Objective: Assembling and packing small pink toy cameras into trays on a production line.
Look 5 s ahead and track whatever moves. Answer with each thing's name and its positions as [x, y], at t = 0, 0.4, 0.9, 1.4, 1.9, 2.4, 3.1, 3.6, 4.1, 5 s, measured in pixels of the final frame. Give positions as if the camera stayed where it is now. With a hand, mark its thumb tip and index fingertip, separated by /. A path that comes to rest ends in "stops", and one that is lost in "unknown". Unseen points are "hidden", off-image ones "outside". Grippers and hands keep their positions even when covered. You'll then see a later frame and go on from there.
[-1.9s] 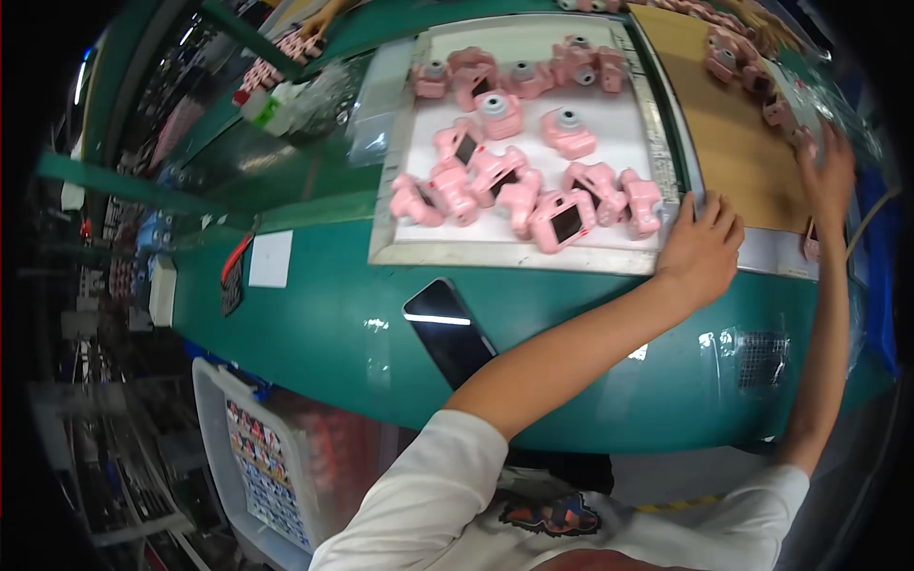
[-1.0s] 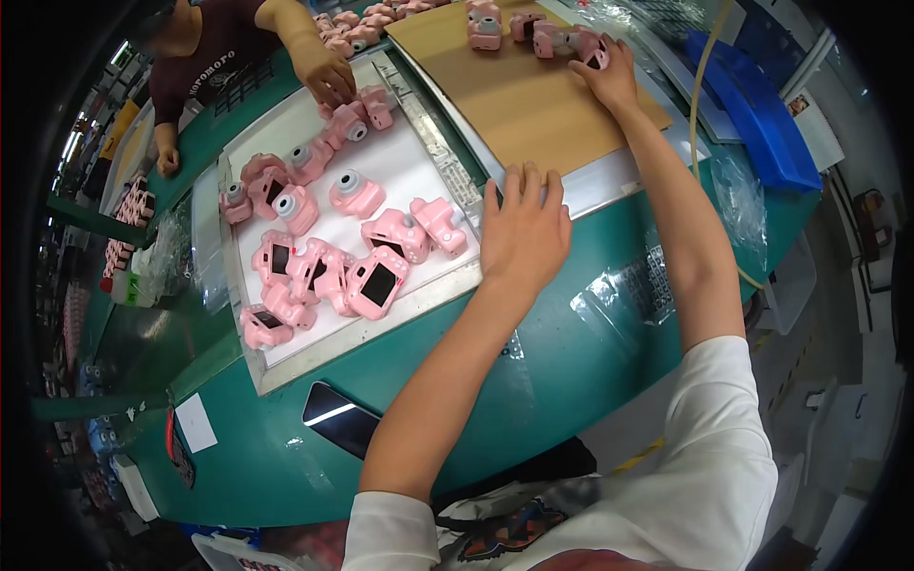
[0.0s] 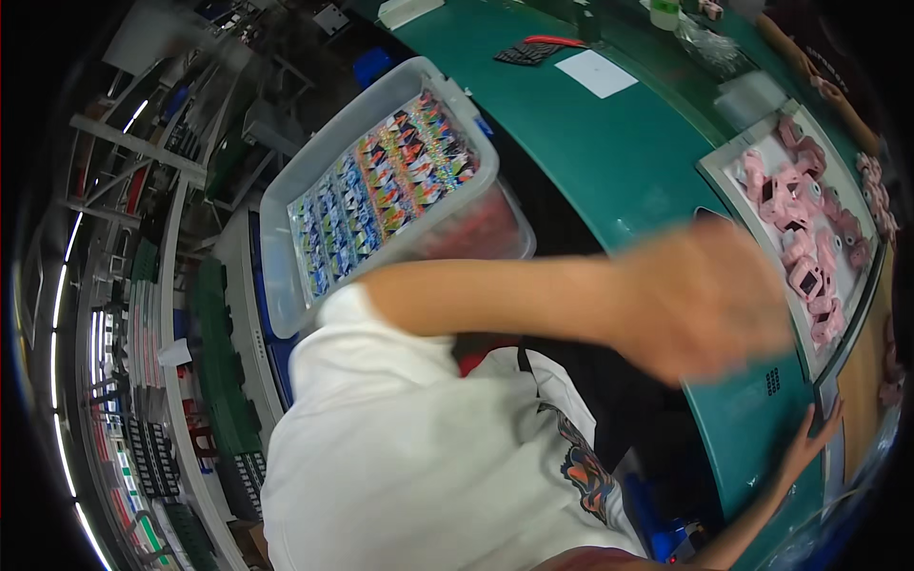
colorful printed card sheet: [383, 193] [390, 187] [388, 146] [238, 104] [229, 134] [322, 89] [416, 84] [393, 74] outside [424, 24]
left hand: [731, 334]/[765, 319] [388, 241]/[388, 210] [332, 208]/[338, 193] [182, 160]/[189, 155] [163, 203]/[155, 196] [245, 150]/[246, 144] [354, 109]/[353, 108] [336, 90]/[334, 81] [413, 4]/[400, 6] [361, 158]/[365, 138]
right hand: [818, 412]/[839, 400] [792, 429]/[814, 418] [757, 422]/[785, 404] [730, 440]/[756, 425] [718, 434]/[743, 417] [689, 428]/[713, 410] [630, 430]/[659, 414] [630, 417]/[657, 399] [638, 435]/[664, 422] [645, 428]/[654, 421]

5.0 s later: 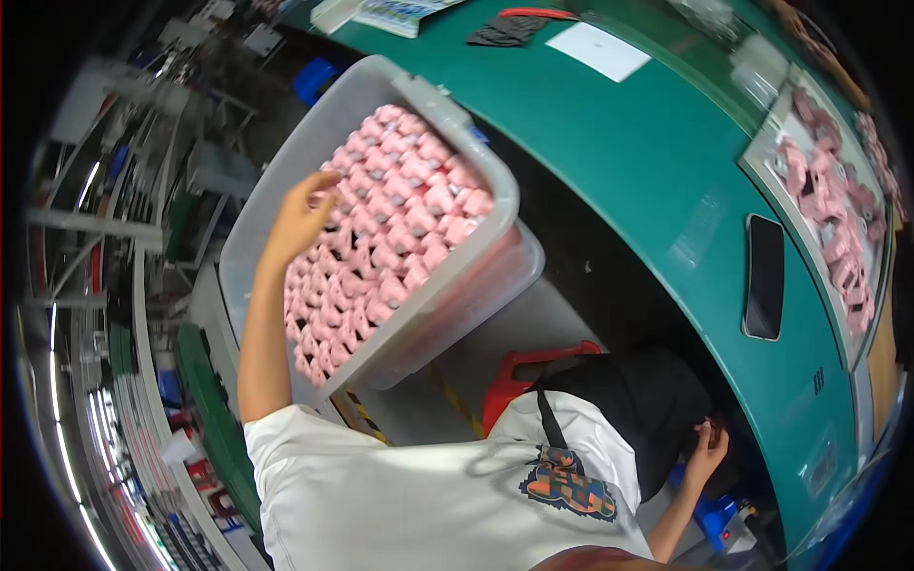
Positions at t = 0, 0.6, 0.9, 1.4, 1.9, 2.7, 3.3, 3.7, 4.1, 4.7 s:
pink toy camera: hidden hidden hidden hidden hidden [380, 181] [376, 191] [615, 477] [660, 496] [718, 490]
pink toy camera: hidden hidden hidden hidden hidden [367, 229] [339, 312] [562, 503] [577, 497] [575, 496]
left hand: [344, 199]/[341, 172] [428, 237]/[439, 188] [410, 235]/[444, 199] [432, 226]/[453, 196] [397, 220]/[420, 185] [381, 199]/[374, 178] [347, 231]/[358, 188] [579, 477]/[612, 470] [578, 500]/[603, 486] [576, 496]/[577, 491]
right hand: [702, 427]/[707, 417] [693, 448]/[707, 434] [693, 444]/[707, 429] [681, 444]/[700, 432] [679, 446]/[695, 434] [700, 434]/[712, 421] [671, 445]/[684, 422] [652, 466]/[621, 437] [664, 501]/[677, 476] [722, 492]/[727, 488]

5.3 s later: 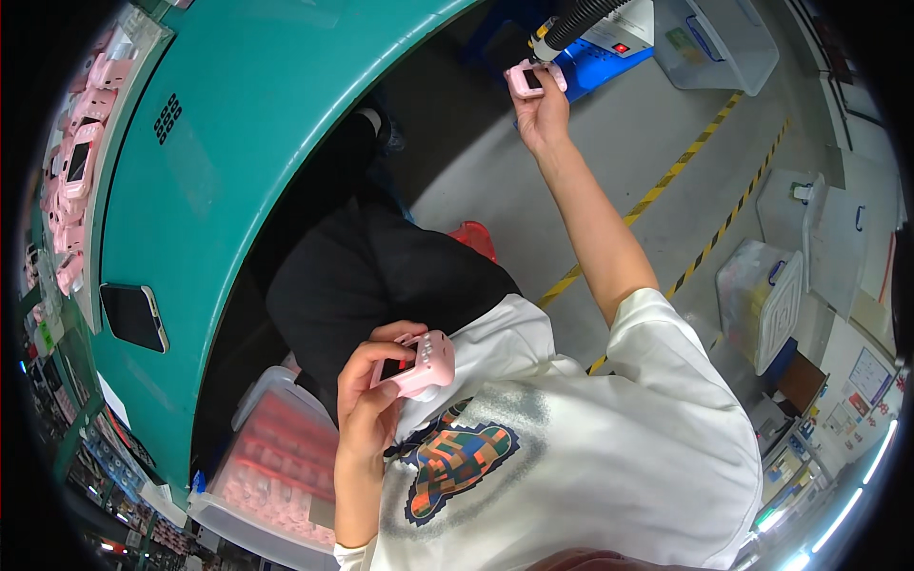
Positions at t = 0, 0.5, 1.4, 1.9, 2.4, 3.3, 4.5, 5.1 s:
pink toy camera: [536, 79] [538, 102] [586, 215] [582, 213] [579, 211] [590, 230] hidden hidden
pink toy camera: [417, 364] [441, 285] [528, 96] [534, 89] [521, 104] [534, 92] hidden hidden
left hand: [395, 398]/[412, 357] [413, 286]/[427, 264] [529, 83]/[532, 77] [534, 75]/[538, 70] [521, 96]/[522, 87] [538, 81]/[538, 69] unknown
right hand: [538, 70]/[538, 63] [543, 92]/[539, 86] [598, 204]/[583, 197] unknown

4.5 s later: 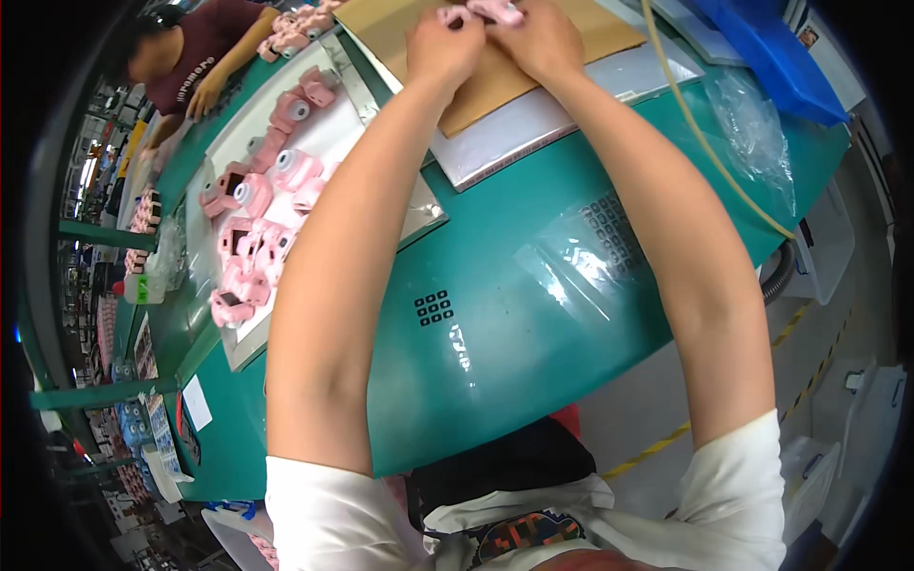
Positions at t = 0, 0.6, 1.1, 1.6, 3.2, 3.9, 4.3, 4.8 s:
pink toy camera: hidden hidden hidden hidden [594, 483] [669, 340] stops
pink toy camera: hidden hidden hidden hidden [553, 483] [619, 338] [618, 332] [627, 333]
left hand: [467, 26]/[464, 31] [397, 31]/[404, 33] outside [291, 525]/[262, 516] [564, 506]/[597, 459] [621, 331]/[616, 312] [621, 314]/[619, 306] [620, 316]/[620, 312]
right hand: [493, 29]/[508, 21] [497, 12]/[497, 2] [504, 157]/[480, 132] [514, 429]/[496, 415] [587, 471]/[582, 447] [669, 340]/[669, 331] [665, 328]/[658, 318] [665, 322]/[659, 314]

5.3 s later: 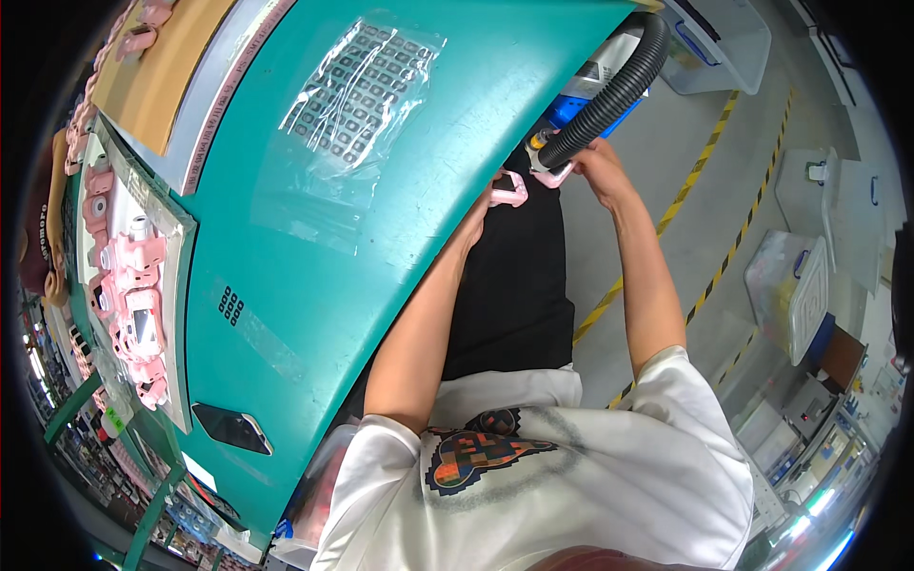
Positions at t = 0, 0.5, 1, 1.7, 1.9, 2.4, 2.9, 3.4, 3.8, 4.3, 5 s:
pink toy camera: [554, 171] [580, 192] [579, 194] [583, 238] [603, 319] [155, 31] [153, 23] [159, 19] hidden hidden hidden
pink toy camera: [507, 188] [517, 173] [517, 185] [495, 240] [454, 375] [115, 203] [153, 46] [148, 51] hidden hidden hidden
left hand: [491, 159]/[491, 160] [514, 126]/[516, 138] [504, 128]/[502, 118] [465, 198]/[486, 197] [454, 345]/[476, 343] [111, 191]/[113, 186] [162, 55]/[146, 31] [182, 66]/[157, 31] [136, 359]/[97, 322] [281, 542]/[264, 535] [326, 516]/[312, 518]
right hand: [563, 151]/[553, 141] [593, 184]/[583, 172] [591, 187]/[581, 175] [606, 237]/[589, 212] [630, 299]/[605, 263] [193, 19]/outside [198, 21]/[205, 5] [215, 18]/outside [353, 35]/outside [486, 224]/[474, 212] [392, 414]/[378, 415]

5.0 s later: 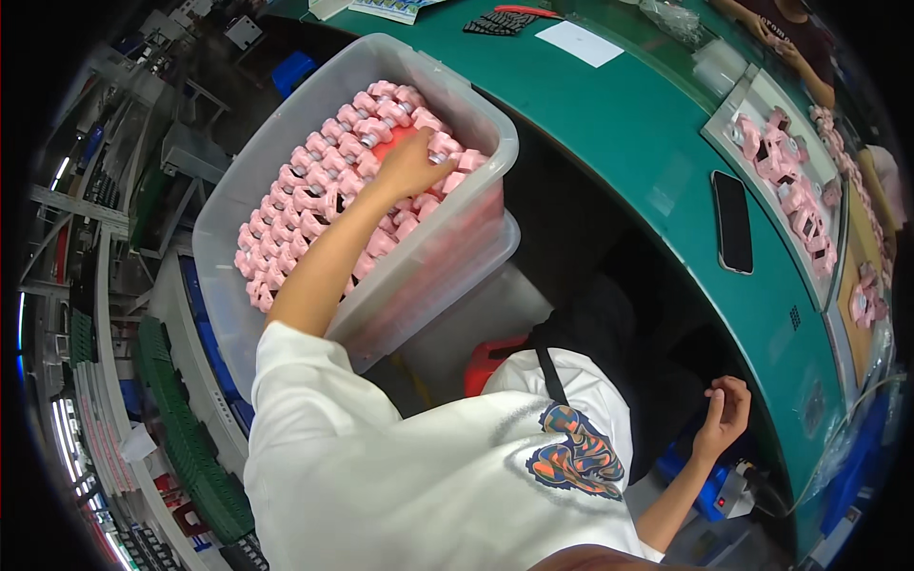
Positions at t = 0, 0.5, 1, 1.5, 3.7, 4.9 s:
pink toy camera: [443, 147] [431, 138] [551, 340] [688, 442] hidden hidden
pink toy camera: hidden hidden hidden hidden [408, 130] [708, 458]
left hand: [437, 162]/[429, 135] [446, 136]/[425, 129] [559, 328]/[569, 296] [692, 430]/[691, 428] [421, 142]/[404, 116] [431, 93]/[428, 81]
right hand: [715, 394]/[719, 385] [701, 408]/[708, 399] [641, 393]/[661, 362] [687, 450]/[696, 447] [833, 361]/[830, 347] [712, 460]/[715, 455]

